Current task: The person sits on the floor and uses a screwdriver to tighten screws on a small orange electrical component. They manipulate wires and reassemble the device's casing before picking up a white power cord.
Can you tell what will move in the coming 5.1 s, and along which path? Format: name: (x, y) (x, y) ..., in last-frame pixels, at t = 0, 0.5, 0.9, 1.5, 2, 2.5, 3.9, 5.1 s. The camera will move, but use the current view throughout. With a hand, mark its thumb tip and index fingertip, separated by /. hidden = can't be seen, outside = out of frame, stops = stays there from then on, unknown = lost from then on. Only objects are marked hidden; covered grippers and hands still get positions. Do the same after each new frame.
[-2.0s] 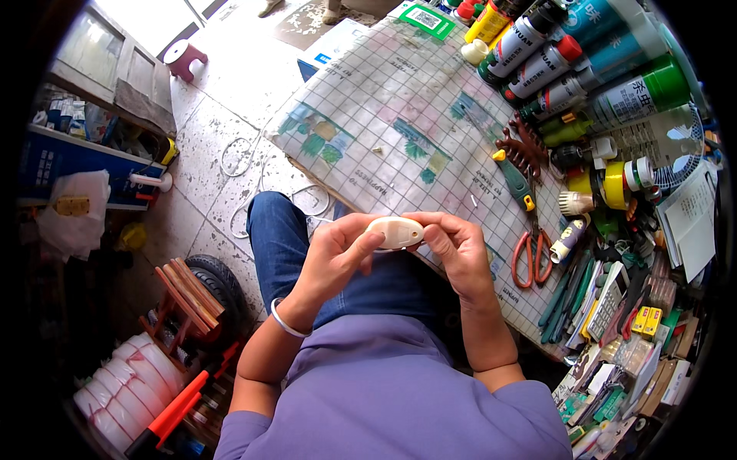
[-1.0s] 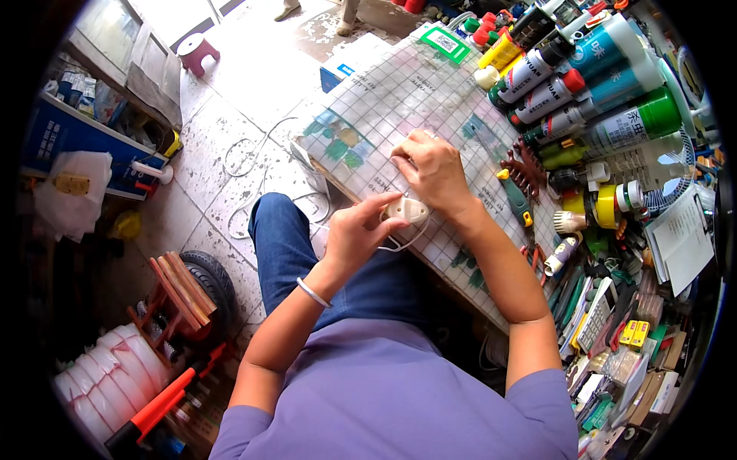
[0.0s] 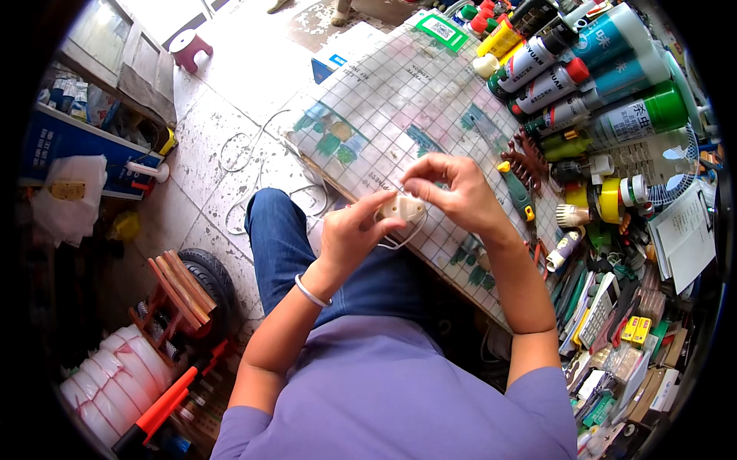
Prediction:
tiny metal screw: (402, 189) hidden hidden hidden (418, 208) (415, 208) (410, 202) (415, 206)
right hand: (407, 187)/(404, 179) (399, 208)/(402, 200) (398, 207)/(404, 197) (398, 158)/(398, 151) (429, 206)/(430, 202) (419, 208)/(423, 205) (416, 205)/(416, 201) (424, 207)/(421, 204)

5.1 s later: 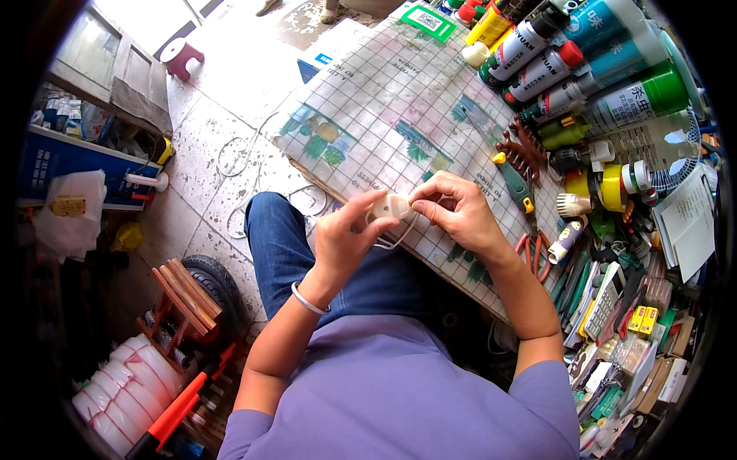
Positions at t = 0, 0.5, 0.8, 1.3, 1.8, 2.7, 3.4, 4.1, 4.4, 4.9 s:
green and yellow screwdriver: (514, 181) (514, 181) (514, 181) (514, 181) (514, 181) (526, 168) (492, 175) (492, 178) (502, 170) (497, 182)
right hand: (417, 204)/(414, 201) (417, 207)/(415, 203) (414, 201)/(413, 196) (414, 207)/(408, 201) (410, 209)/(404, 201) (545, 184)/(554, 169) (529, 167)/(535, 131) (527, 170)/(531, 135) (540, 156)/(537, 134) (536, 175)/(538, 143)

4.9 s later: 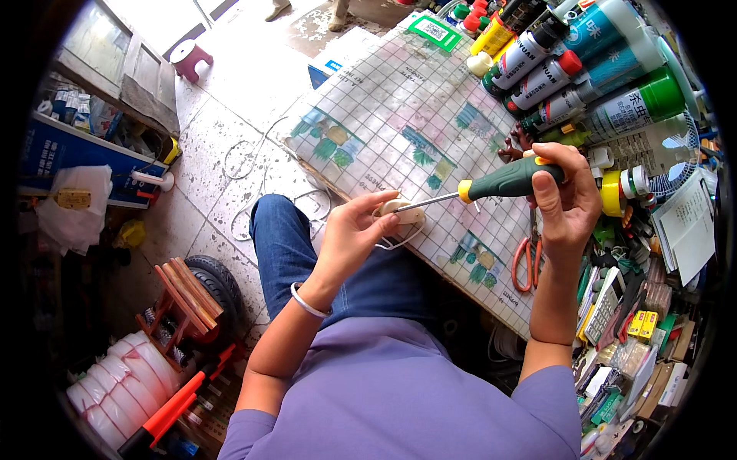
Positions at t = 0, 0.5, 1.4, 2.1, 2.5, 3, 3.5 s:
green and yellow screwdriver: (500, 183) (499, 186) (473, 201) (470, 181) (469, 184) (462, 177) (468, 195)
right hand: (536, 176)/(538, 147) (534, 182)/(540, 151) (488, 226)/(513, 176) (495, 203)/(506, 144) (500, 197)/(511, 152) (497, 191)/(509, 134) (495, 215)/(501, 150)

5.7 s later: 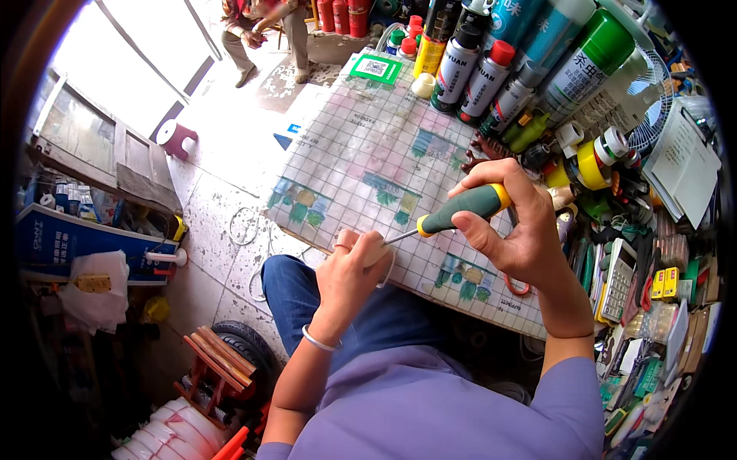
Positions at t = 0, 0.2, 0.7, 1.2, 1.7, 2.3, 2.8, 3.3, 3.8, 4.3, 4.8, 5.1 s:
orange and cream switch: (379, 250) (378, 250) (378, 250) (379, 251) (382, 252) (381, 252) (381, 253) (381, 252) (381, 251) (384, 251) (327, 250) (348, 269)
green and yellow screwdriver: (455, 212) (453, 212) (439, 219) (439, 214) (450, 218) (444, 225) (456, 226) (445, 232) (447, 232) (441, 227) (473, 184) (474, 187)
left hand: (386, 258)/(378, 240) (387, 258)/(378, 238) (385, 256)/(376, 239) (384, 258)/(375, 239) (389, 256)/(376, 239) (386, 256)/(377, 239) (388, 257)/(377, 239) (387, 256)/(376, 240) (386, 256)/(377, 239) (390, 256)/(377, 240) (305, 254)/(333, 228) (346, 284)/(344, 250)
right hand: (454, 222)/(469, 186) (454, 222)/(467, 187) (451, 245)/(468, 198) (465, 231)/(465, 182) (468, 237)/(480, 191) (471, 242)/(476, 189) (482, 240)/(488, 194) (474, 255)/(477, 201) (475, 256)/(471, 210) (451, 244)/(471, 202) (480, 205)/(494, 191) (389, 278)/(390, 228)

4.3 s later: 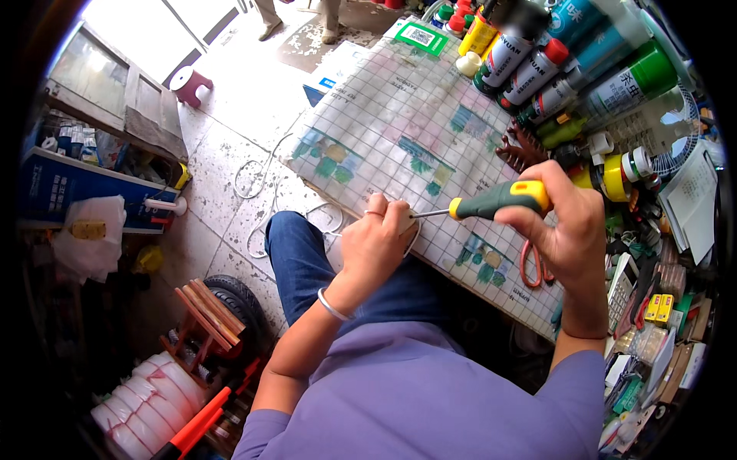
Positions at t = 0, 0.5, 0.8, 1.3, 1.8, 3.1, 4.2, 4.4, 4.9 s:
orange and cream switch: (408, 221) (357, 210) (379, 233) (386, 267) (394, 283) (300, 239) (234, 184) (210, 164) (269, 104)
green and yellow screwdriver: (489, 204) (506, 169) stops
white power cord: (274, 198) (274, 198) (274, 198) (274, 198) (274, 198) (376, 254) (297, 187) (259, 200) (255, 152)
left hand: (413, 226)/(403, 208) (334, 211)/(365, 188) (375, 249)/(376, 213) (383, 277)/(368, 273) (378, 283)/(379, 265) (286, 240)/(308, 210) (257, 220)/(261, 209) (209, 184)/(220, 179) (197, 86)/(201, 88)
right hand: (498, 222)/(522, 184) (509, 191)/(525, 180) (422, 248)/(430, 196) (398, 281)/(394, 250) (397, 284)/(391, 263) (318, 272)/(314, 263) (331, 279)/(330, 262) (285, 208)/(286, 171) (300, 87)/(304, 69)

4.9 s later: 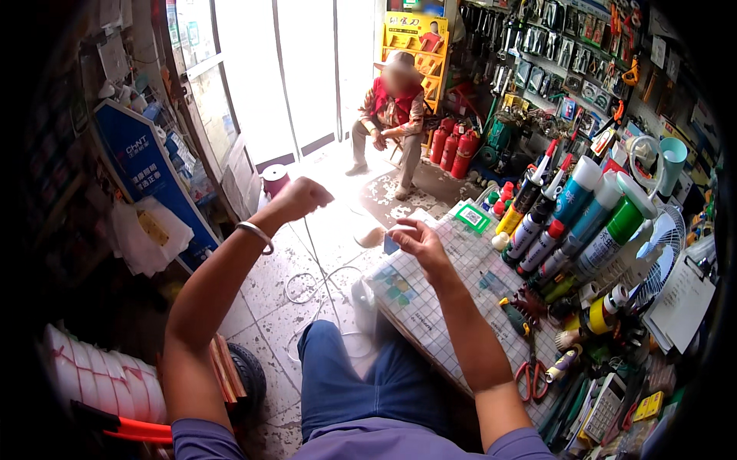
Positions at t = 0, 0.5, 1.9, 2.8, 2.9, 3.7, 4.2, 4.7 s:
orange and cream switch: (371, 238) (334, 161) (431, 227) (534, 292) (522, 290) (496, 289) (480, 289) (487, 267)
white power cord: (320, 267) (298, 250) (341, 313) (329, 311) (324, 300) (332, 312) (310, 283) (383, 327)
left hand: (331, 203)/(330, 204) (324, 107)/(323, 107) (293, 297)/(297, 294) (315, 344)/(316, 346) (307, 321)/(312, 320) (340, 348)/(340, 350) (269, 333)/(269, 336) (381, 338)/(382, 338)
right hand: (395, 235)/(397, 223) (379, 281)/(383, 269) (443, 251)/(432, 261) (526, 302)/(536, 293) (516, 303)/(524, 295) (524, 291)/(536, 291) (487, 294)/(491, 295) (492, 284)/(493, 284)

